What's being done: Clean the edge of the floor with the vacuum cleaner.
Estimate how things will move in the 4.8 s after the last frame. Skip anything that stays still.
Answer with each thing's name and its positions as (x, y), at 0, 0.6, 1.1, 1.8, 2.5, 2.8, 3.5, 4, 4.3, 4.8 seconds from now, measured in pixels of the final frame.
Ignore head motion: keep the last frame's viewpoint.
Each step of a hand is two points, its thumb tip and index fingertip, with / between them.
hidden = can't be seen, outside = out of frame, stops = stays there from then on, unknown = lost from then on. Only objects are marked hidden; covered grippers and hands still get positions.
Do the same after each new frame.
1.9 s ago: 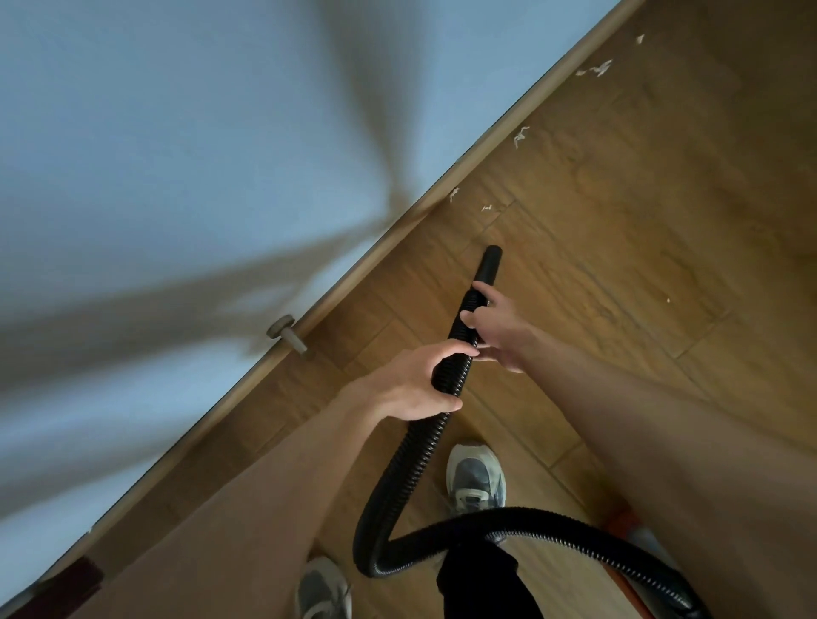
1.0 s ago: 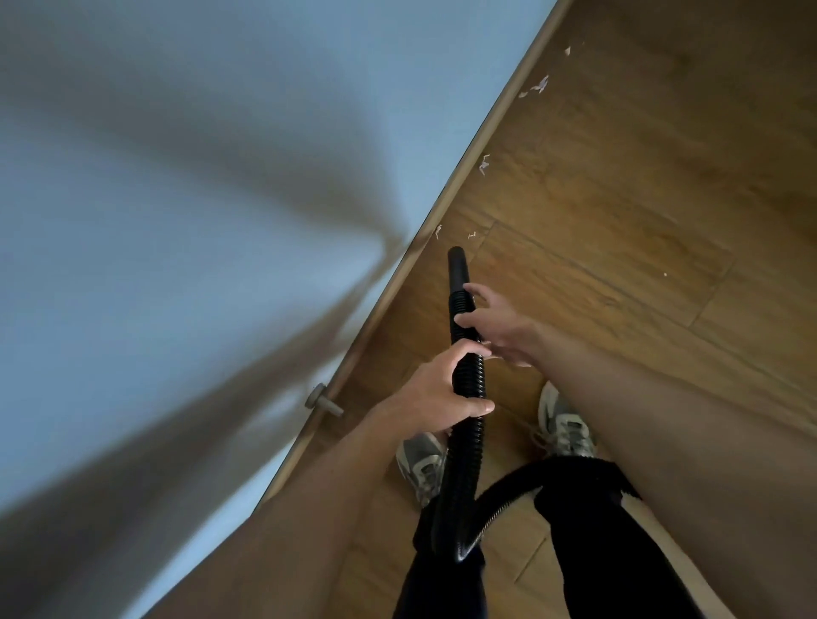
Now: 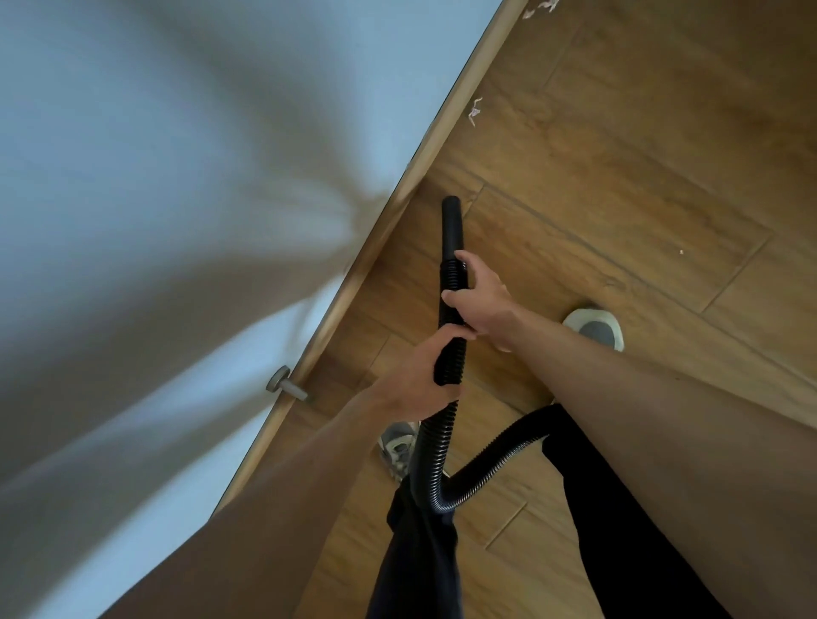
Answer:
black vacuum hose with nozzle: (439, 421) (429, 429) (455, 354) (477, 333) (474, 344) (527, 305) (512, 297) (550, 243) (545, 252) (541, 232)
left hand: (461, 388)/(475, 339) (453, 388)/(474, 339) (487, 309)/(501, 256) (516, 286)/(528, 232) (509, 302)/(520, 245) (581, 251)/(606, 190) (575, 229)/(602, 152) (600, 161)/(611, 87) (587, 185)/(590, 123) (578, 166)/(580, 106)
right hand: (446, 294)/(455, 251) (453, 296)/(470, 251) (472, 221)/(480, 176) (492, 201)/(488, 155) (487, 212)/(480, 169) (566, 163)/(561, 127) (550, 115)/(570, 64) (553, 79)/(578, 13) (550, 115)/(557, 63) (541, 97)/(541, 45)

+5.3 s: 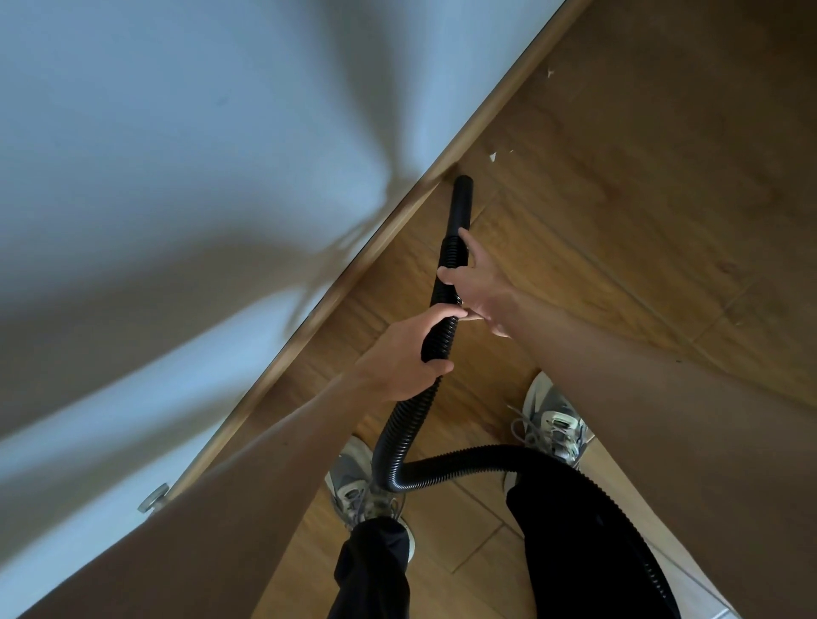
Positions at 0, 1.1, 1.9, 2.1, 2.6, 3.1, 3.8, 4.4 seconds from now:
black vacuum hose with nozzle: (411, 411) (487, 334) (512, 302) (490, 328) (430, 398) (445, 424) (354, 490) (319, 564)
left hand: (452, 361)/(465, 309) (540, 285)/(553, 232) (563, 240)/(565, 188) (543, 270)/(545, 216) (472, 349)/(476, 293) (497, 388)/(515, 338) (374, 454)/(385, 396) (349, 523)/(394, 480)
right hand: (439, 274)/(460, 230) (534, 207)/(546, 163) (545, 164)/(555, 118) (522, 193)/(532, 147) (456, 267)/(467, 223) (498, 303)/(522, 266) (366, 355)/(390, 305) (376, 408)/(428, 334)

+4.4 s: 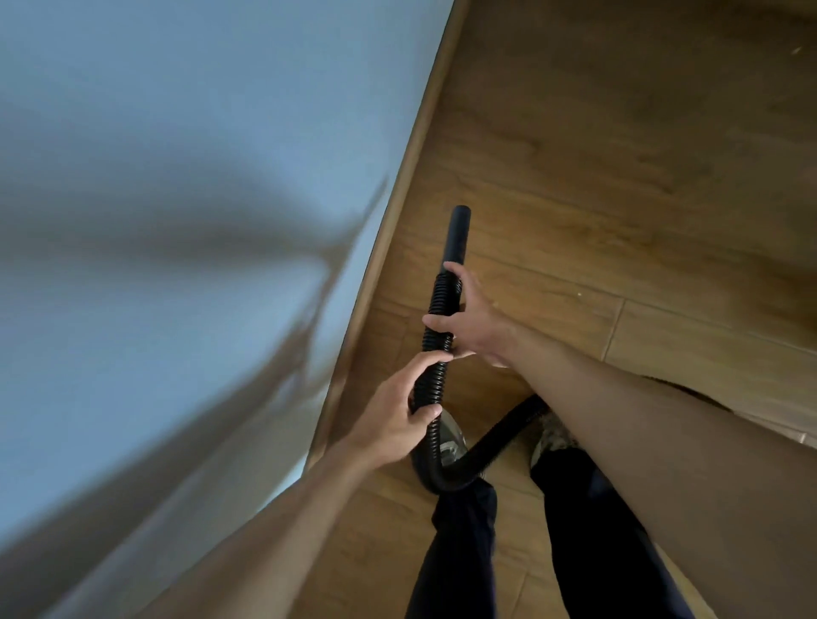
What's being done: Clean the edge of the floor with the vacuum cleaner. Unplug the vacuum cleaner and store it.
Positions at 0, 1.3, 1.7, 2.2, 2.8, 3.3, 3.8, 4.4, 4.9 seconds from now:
black vacuum hose with nozzle: (428, 440) outside outside outside outside (658, 617) outside (612, 616) (541, 584)
left hand: (437, 404)/(454, 356) outside outside outside outside outside outside outside outside
right hand: (424, 325)/(438, 266) outside outside outside outside (758, 605)/(806, 603) outside outside outside

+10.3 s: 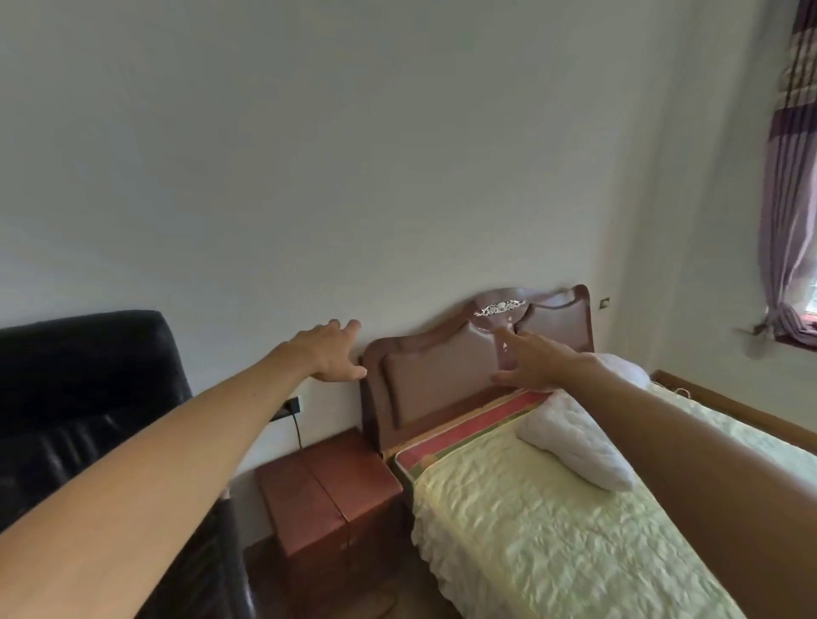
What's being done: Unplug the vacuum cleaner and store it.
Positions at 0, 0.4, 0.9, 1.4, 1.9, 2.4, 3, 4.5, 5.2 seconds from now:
black power cord with plug: (292, 408) (292, 408) (292, 408) (292, 408) (292, 408) (292, 408) (290, 407) (283, 420) (190, 394)
left hand: (365, 371)/(355, 324) (308, 348)/(295, 308) (282, 326)/(269, 297) (277, 357)/(262, 337) (298, 430)/(283, 421) (311, 450)/(298, 445) (309, 450)/(304, 445) (307, 472)/(303, 467) (233, 468)/(230, 461)
right hand: (488, 375)/(492, 326) (409, 347)/(410, 310) (364, 318)/(362, 293) (319, 333)/(318, 318) (308, 397)/(307, 387) (291, 410)/(293, 409) (290, 409)/(293, 409) (283, 423)/(286, 424) (192, 397)/(198, 396)

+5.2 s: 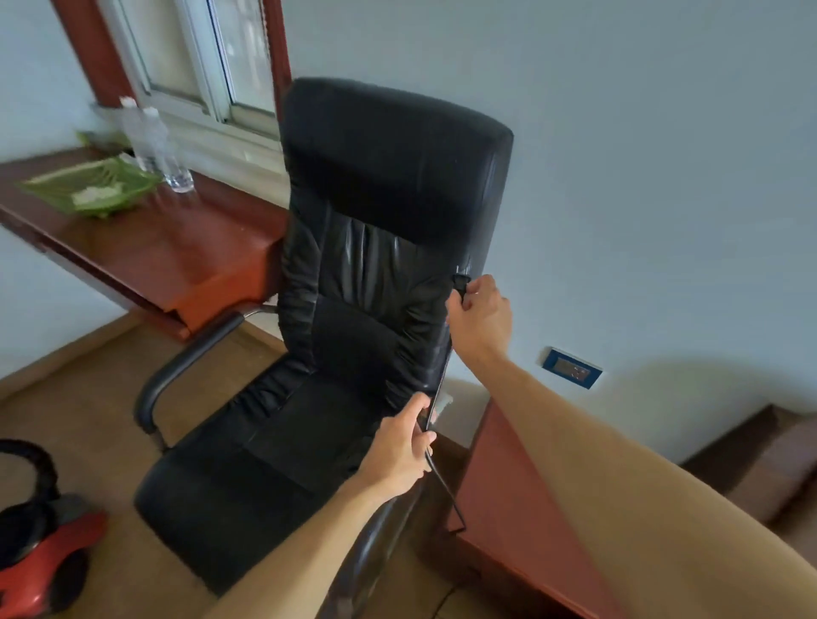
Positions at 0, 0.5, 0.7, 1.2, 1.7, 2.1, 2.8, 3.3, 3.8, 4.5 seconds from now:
black power cord with plug: (461, 283) (121, 110) outside outside outside outside outside outside outside outside
left hand: (432, 431)/(435, 419) (157, 360)/(157, 335) outside outside outside outside outside outside outside outside
right hand: (456, 290)/(464, 295) (98, 118)/(119, 114) outside outside outside outside outside outside outside outside

